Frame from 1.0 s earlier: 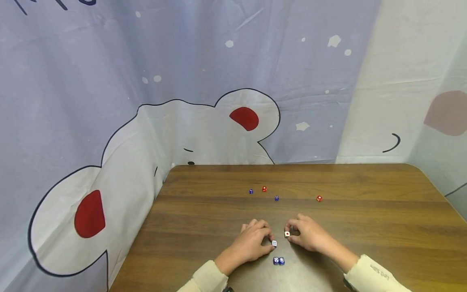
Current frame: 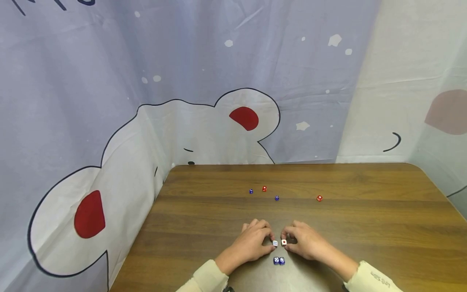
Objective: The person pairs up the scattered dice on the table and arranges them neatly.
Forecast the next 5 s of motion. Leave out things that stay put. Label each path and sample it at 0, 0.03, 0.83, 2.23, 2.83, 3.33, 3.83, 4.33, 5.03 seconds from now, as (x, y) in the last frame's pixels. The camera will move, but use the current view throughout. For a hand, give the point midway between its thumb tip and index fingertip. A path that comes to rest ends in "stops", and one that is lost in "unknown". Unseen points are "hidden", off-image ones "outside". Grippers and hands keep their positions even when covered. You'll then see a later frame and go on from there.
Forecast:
left hand: (271, 243) (271, 243) (271, 244) (259, 221) (250, 194) (248, 190) (249, 190) (249, 191) (252, 196)

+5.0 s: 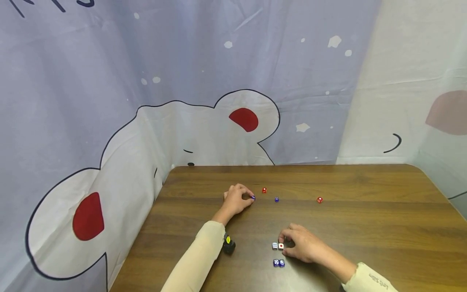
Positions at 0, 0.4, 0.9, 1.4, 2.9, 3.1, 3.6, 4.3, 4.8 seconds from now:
small blue die: (253, 198) (255, 202) (257, 206) (260, 212) (270, 228) (270, 229) stops
left hand: (252, 197) (253, 201) (255, 206) (258, 212) (267, 228) (268, 229) stops
right hand: (279, 248) (279, 248) (279, 248) (279, 248) (284, 244) (284, 241) (283, 225) (280, 203) (277, 199)

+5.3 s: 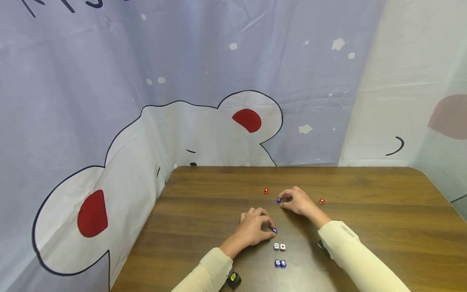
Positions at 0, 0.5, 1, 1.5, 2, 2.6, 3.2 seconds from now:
small blue die: (279, 200) (278, 200) (278, 202) (279, 206) (281, 211) (284, 219) (283, 225)
right hand: (277, 201) (276, 201) (277, 202) (278, 207) (279, 211) (282, 219) (282, 226)

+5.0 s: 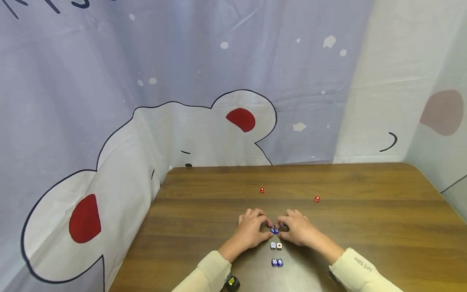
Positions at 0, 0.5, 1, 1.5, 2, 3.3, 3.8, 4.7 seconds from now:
red die: (317, 199) (317, 199) (317, 199) (317, 199) hidden (316, 199) (311, 201) (301, 205)
left hand: (269, 230) (269, 230) (269, 230) (268, 231) (268, 231) (268, 231) (258, 211) (259, 190)
right hand: (276, 231) (275, 232) (276, 231) (284, 220) (295, 203) (314, 199) (308, 202) (298, 206)

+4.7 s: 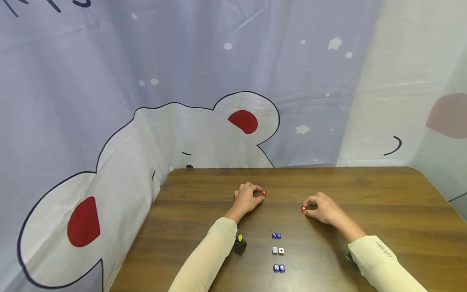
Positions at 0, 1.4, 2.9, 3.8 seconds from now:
red die: (304, 209) (290, 217) (282, 223) (279, 223)
red die: (263, 193) (265, 197) (268, 214) (272, 222)
left hand: (261, 193) (262, 197) (265, 216) (269, 223)
right hand: (301, 210) (288, 218) (280, 223) (276, 224)

